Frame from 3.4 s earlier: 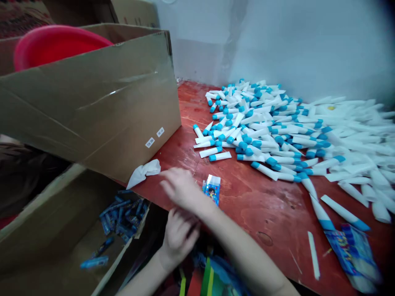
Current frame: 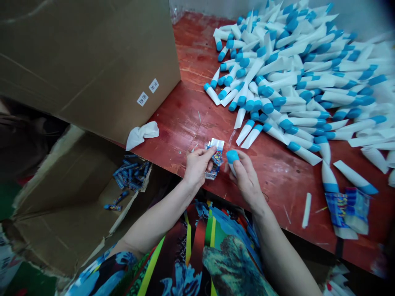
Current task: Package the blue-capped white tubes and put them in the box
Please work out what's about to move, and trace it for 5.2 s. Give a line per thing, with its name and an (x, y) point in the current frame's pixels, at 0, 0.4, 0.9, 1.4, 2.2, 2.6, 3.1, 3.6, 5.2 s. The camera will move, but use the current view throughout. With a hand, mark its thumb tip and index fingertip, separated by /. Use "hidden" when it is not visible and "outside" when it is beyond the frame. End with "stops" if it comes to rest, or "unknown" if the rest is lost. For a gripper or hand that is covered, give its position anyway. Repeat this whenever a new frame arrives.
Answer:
blue-capped white tube: (233, 160) (228, 166) (226, 166) (225, 167) (224, 161) (219, 162) (194, 159) hidden hidden
blue-capped white tube: (252, 136) (252, 136) (252, 136) (252, 136) (252, 136) (252, 136) (252, 136) (252, 136) (239, 155)
printed blue plastic sleeve: (214, 158) (214, 156) (215, 156) (216, 155) (204, 141) (220, 164) (197, 164) hidden hidden
crumpled white tissue: (142, 134) (142, 134) (142, 134) (142, 134) (142, 134) (142, 134) (142, 134) (144, 132) (158, 134)
left hand: (218, 143)/(211, 158) (215, 140)/(209, 156) (216, 143)/(211, 158) (215, 142)/(211, 157) (218, 147)/(219, 161) (221, 148)/(214, 140) (194, 151)/(185, 140) (135, 139)/(129, 142) (211, 159)/(204, 164)
right hand: (230, 162)/(226, 152) (223, 169)/(223, 154) (221, 167)/(220, 153) (220, 167)/(219, 153) (220, 168)/(221, 156) (223, 174)/(222, 159) (211, 178)/(211, 166) (228, 171)/(225, 166) (231, 153)/(234, 152)

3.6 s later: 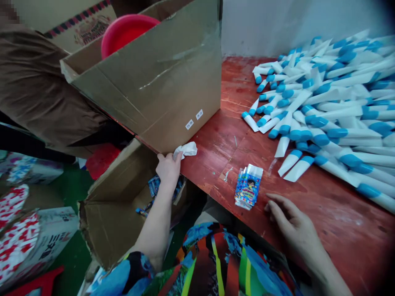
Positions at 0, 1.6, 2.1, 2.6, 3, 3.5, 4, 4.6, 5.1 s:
blue-capped white tube: (299, 169) (286, 189) (268, 190) (276, 194) (279, 191) (285, 193) (286, 202) (265, 202) (267, 200)
printed blue plastic sleeve: (249, 186) (249, 184) (251, 184) (248, 181) (254, 182) (257, 189) (253, 183) (253, 181) (254, 177)
crumpled white tissue: (186, 150) (197, 154) stops
left hand: (178, 155)/(172, 157) (248, 185)/(239, 190) (243, 181)/(243, 188) (245, 177)/(240, 184) (259, 178)/(252, 186) (263, 177)/(254, 189) (255, 173)/(250, 185) (256, 173)/(249, 184) (271, 185)/(260, 197)
right hand: (269, 203)/(264, 197) (276, 185)/(277, 183) (251, 187)/(257, 184) (259, 184)/(269, 194) (255, 186)/(264, 182) (261, 186)/(273, 185) (276, 197)/(272, 184) (256, 204)/(258, 182) (257, 200)/(259, 184)

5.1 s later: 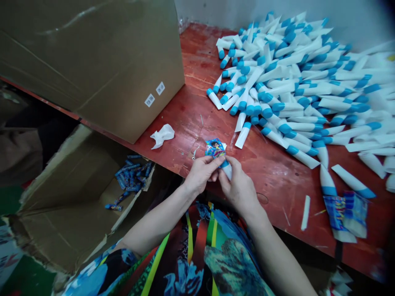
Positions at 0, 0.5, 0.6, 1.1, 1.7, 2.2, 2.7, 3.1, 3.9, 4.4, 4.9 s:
blue-capped white tube: (225, 168) (226, 163) (224, 164) (217, 160) (198, 163) (158, 167) hidden hidden hidden hidden hidden
blue-capped white tube: (243, 136) (243, 136) (243, 136) (243, 136) (243, 136) (243, 136) (245, 134) (246, 153) (237, 159) (228, 161) (232, 157)
printed blue plastic sleeve: (216, 150) (221, 155) (222, 162) (219, 164) (199, 169) (162, 173) hidden hidden hidden hidden hidden
left hand: (228, 155)/(221, 167) (232, 160)/(227, 167) (227, 151)/(221, 154) (223, 152)/(218, 155) (203, 158)/(191, 143) (162, 161)/(150, 150) (166, 146)/(166, 150) (209, 149)/(205, 156) (210, 157)/(205, 163) (205, 151)/(203, 158) (216, 149)/(210, 161)
right hand: (219, 170)/(221, 157) (228, 171)/(229, 160) (225, 174)/(225, 161) (218, 177)/(222, 168) (197, 180)/(205, 173) (201, 172)/(202, 167) (239, 137)/(250, 127) (243, 153)/(243, 145) (231, 158)/(232, 157) (216, 160)/(222, 158) (217, 158)/(225, 155)

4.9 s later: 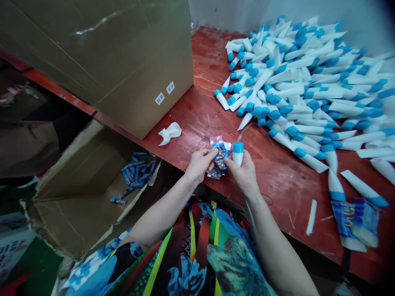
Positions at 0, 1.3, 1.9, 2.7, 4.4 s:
blue-capped white tube: (238, 156) (229, 164) (223, 167) (225, 159) hidden
printed blue plastic sleeve: (219, 157) (211, 158) (212, 153) (224, 150) hidden
left hand: (222, 147)/(216, 159) (210, 146)/(207, 157) (212, 143)/(210, 155) (235, 158)/(228, 167) (218, 163)/(209, 166)
right hand: (223, 157)/(231, 154) (223, 165)/(223, 153) (219, 171)/(220, 154) (230, 167)/(228, 156) unknown

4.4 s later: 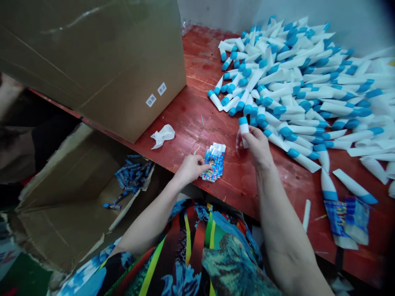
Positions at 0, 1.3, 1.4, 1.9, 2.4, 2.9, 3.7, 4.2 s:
blue-capped white tube: hidden (237, 155) (237, 155) (229, 164) (220, 170) (218, 169) (221, 164) (223, 165)
printed blue plastic sleeve: (214, 162) (217, 163) (218, 164) (212, 159) (210, 155) (209, 152) (216, 157) (226, 169)
left hand: (212, 166)/(203, 169) (220, 150)/(211, 164) (218, 148)/(213, 164) (210, 144)/(206, 159) (206, 142)/(203, 158) (212, 146)/(211, 162) (224, 159)/(221, 163) (228, 160)/(213, 144)

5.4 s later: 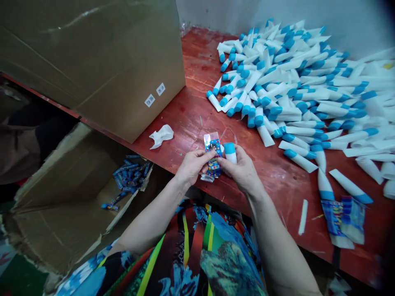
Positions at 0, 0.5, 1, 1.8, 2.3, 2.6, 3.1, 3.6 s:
blue-capped white tube: (231, 155) (229, 154) (225, 160) (219, 169) (217, 166) (216, 169) (218, 166) (238, 177)
printed blue plastic sleeve: (213, 150) (213, 159) (210, 160) (209, 150) (213, 157) (216, 168) (221, 169) (242, 179)
left hand: (220, 151)/(212, 161) (213, 145)/(208, 163) (208, 144)/(203, 158) (221, 154)/(214, 168) (223, 160)/(219, 174) (214, 150)/(203, 138) (217, 154)/(212, 147) (212, 164)/(204, 167)

